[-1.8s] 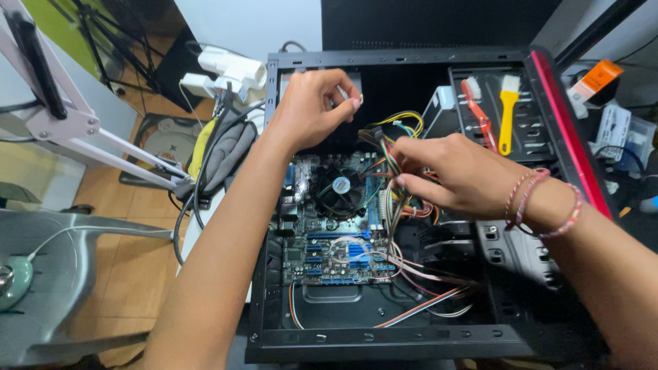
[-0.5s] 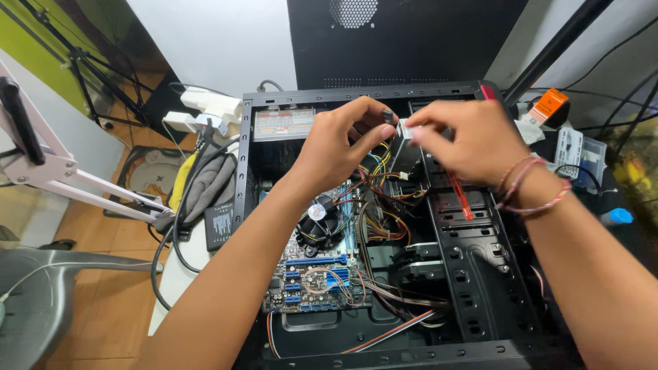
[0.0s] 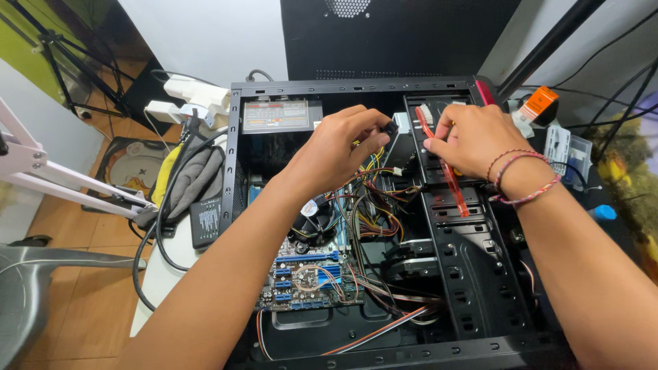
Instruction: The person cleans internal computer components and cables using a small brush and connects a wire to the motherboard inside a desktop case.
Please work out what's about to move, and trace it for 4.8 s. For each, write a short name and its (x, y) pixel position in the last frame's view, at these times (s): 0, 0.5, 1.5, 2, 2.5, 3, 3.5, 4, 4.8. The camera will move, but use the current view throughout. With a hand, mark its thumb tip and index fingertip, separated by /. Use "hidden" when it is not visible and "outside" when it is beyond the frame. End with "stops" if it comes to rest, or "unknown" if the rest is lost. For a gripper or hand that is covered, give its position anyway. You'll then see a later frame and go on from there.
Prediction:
red toothbrush: (442, 161) (412, 102) (403, 120) (407, 122) (406, 121) (401, 129) (397, 132) (391, 132) (395, 127)
multicolored ribbon cable with black connector: (355, 190) (353, 189) (342, 195) (340, 197) (337, 196) stops
left hand: (390, 138)/(389, 127) (377, 139)/(380, 118) (379, 132)/(378, 117) (381, 134)/(379, 119) (379, 138)/(379, 120) (377, 135)/(377, 120) (372, 136)/(375, 125) (370, 138)/(374, 124) (375, 130)/(376, 116)
right hand: (431, 145)/(449, 144) (430, 100)/(422, 89) (408, 111)/(419, 112) (408, 112)/(417, 113) (410, 114)/(419, 113) (402, 122)/(409, 117) (400, 127)/(413, 122) (399, 124)/(403, 120) (403, 122)/(407, 115)

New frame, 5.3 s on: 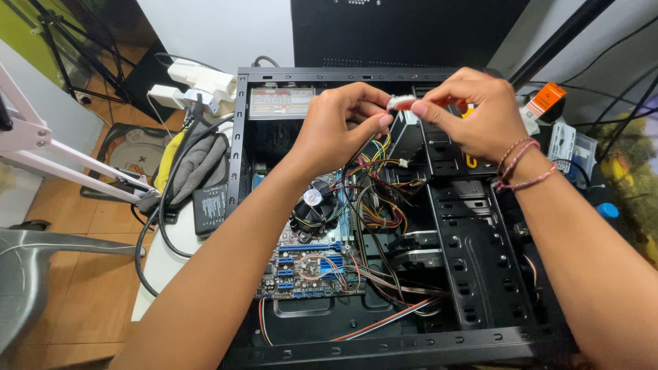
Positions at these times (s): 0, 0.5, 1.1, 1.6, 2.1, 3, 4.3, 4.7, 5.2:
red toothbrush: (432, 102) (427, 107) (433, 103) (445, 102) (434, 109) (436, 102) (458, 76) (450, 76) (431, 102)
multicolored ribbon cable with black connector: (344, 181) (343, 180) (343, 179) (342, 181) (361, 182) stops
left hand: (390, 118)/(390, 103) (388, 122)/(385, 104) (386, 116)/(385, 99) (378, 110)/(380, 92) (383, 122)/(396, 108) (382, 120)/(398, 106) (380, 117)/(384, 106) (394, 119)/(394, 116) (390, 113)/(388, 118)
right hand: (416, 110)/(423, 103) (409, 123)/(418, 113) (419, 112)/(427, 107) (423, 115)/(438, 108) (412, 135)/(426, 119) (418, 117)/(432, 111) (449, 73)/(451, 74) (450, 84)/(444, 71) (422, 102)/(422, 104)

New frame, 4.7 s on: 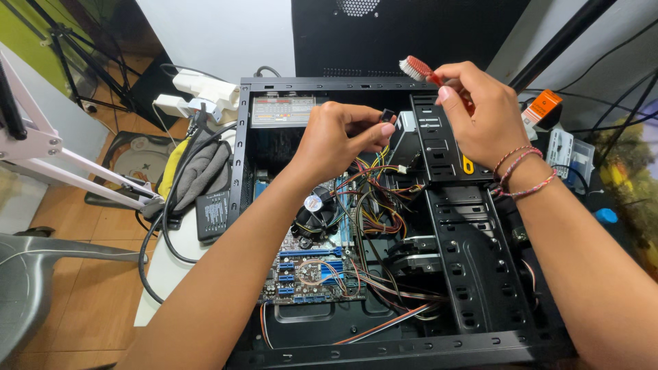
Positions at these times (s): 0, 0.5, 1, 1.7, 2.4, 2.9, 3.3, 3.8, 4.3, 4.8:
red toothbrush: (444, 83) (426, 108) (426, 108) (425, 107) (426, 110) (431, 105) (435, 98) (427, 104) stops
left hand: (391, 126)/(391, 123) (387, 120)/(385, 124) (387, 112)/(383, 119) (389, 117)/(387, 122) (388, 119)/(386, 121) (394, 124)/(390, 123) (385, 115)/(392, 120) (395, 129)/(394, 132) (388, 117)/(395, 123) (386, 116)/(393, 121)
right hand: (445, 91)/(438, 79) (418, 109)/(418, 110) (416, 109)/(414, 112) (413, 106)/(413, 108) (419, 108)/(420, 113) (413, 99)/(423, 106) (417, 115)/(416, 95) (406, 114)/(413, 111) (420, 101)/(424, 105) (415, 110)/(428, 115)

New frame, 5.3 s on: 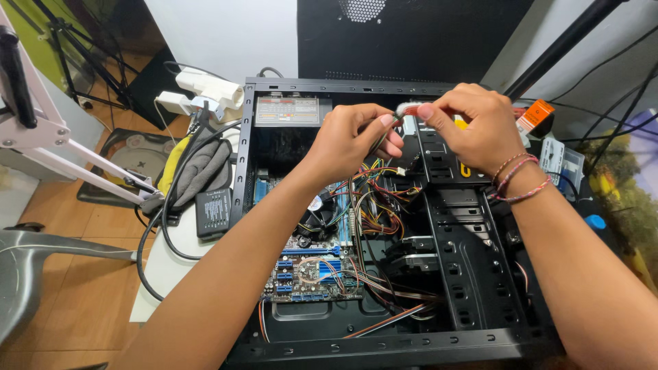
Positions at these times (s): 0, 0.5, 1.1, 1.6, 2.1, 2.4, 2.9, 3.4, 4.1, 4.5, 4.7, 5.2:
red toothbrush: (434, 108) (434, 113) (448, 100) (431, 109) (427, 103) (425, 109) (427, 109) (428, 108) (419, 130) (424, 112) (417, 131) (416, 134)
multicolored ribbon cable with black connector: (351, 183) (352, 181) (359, 176) (367, 172) (375, 171) (373, 173) (373, 174) (372, 174) (376, 167) stops
left hand: (389, 114)/(401, 123) (386, 112)/(398, 117) (382, 106)/(392, 110) (379, 106)/(392, 93) (391, 120)/(394, 86) (390, 128)/(397, 92) (392, 134)/(401, 92) (390, 140)/(400, 91) (389, 142)/(403, 87) (390, 151)/(399, 86) stops
right hand: (420, 112)/(426, 112) (421, 117)/(425, 117) (435, 97)/(432, 98) (420, 112)/(426, 113) (428, 108)/(421, 101) (424, 116)/(420, 107) (426, 115)/(426, 110) (428, 110)/(427, 108) (421, 134)/(420, 130) (425, 115)/(426, 112) (419, 133)/(420, 130) (420, 137)/(419, 134)

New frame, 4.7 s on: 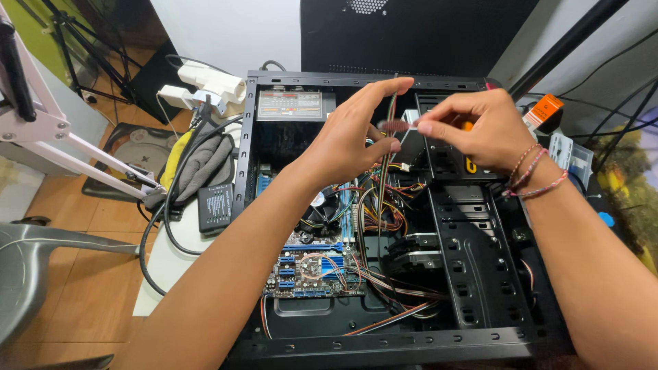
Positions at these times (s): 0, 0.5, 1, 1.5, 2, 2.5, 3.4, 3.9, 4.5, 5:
red toothbrush: (422, 126) (420, 129) (425, 109) (424, 123) (419, 122) (418, 123) (407, 147) (411, 134) (407, 147) (401, 158)
multicolored ribbon cable with black connector: (385, 164) (383, 164) (383, 165) (380, 154) (379, 153) (377, 154) (373, 153) (373, 152) stops
left hand: (392, 146)/(410, 81) (393, 145)/(408, 77) (395, 147)/(407, 80) (378, 102)/(382, 55) (378, 107)/(388, 63) (378, 110)/(391, 70) stops
right hand: (424, 128)/(425, 125) (424, 132)/(423, 129) (427, 114)/(426, 110) (420, 125)/(425, 123) (412, 126)/(418, 118) (410, 125)/(415, 120) (410, 152)/(405, 148) (414, 136)/(412, 131) (408, 147)/(406, 143) (403, 159)/(399, 154)

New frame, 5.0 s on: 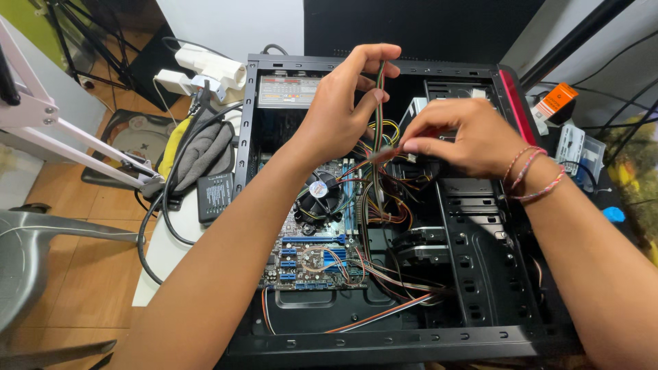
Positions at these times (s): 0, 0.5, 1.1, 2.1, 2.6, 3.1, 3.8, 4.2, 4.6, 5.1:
red toothbrush: (409, 147) (409, 151) (414, 142) (415, 140) (405, 164) (413, 146) (411, 150) (408, 164) (409, 180) (410, 160)
multicolored ribbon cable with black connector: (377, 136) (380, 132) (396, 131) (387, 114) (384, 113) (384, 113) (381, 116) stops
left hand: (381, 94)/(397, 49) (379, 89)/(396, 56) (397, 96)/(400, 82) (395, 98)/(392, 120) (393, 92)/(390, 117) (392, 89)/(391, 114) stops
right hand: (411, 148)/(407, 142) (413, 156)/(410, 148) (397, 150)/(395, 149) (407, 150)/(414, 149) (397, 177)/(405, 168) (401, 162)/(408, 159) (402, 160)/(401, 151) (407, 176)/(394, 166) (403, 195)/(396, 185) (406, 169)/(404, 159)

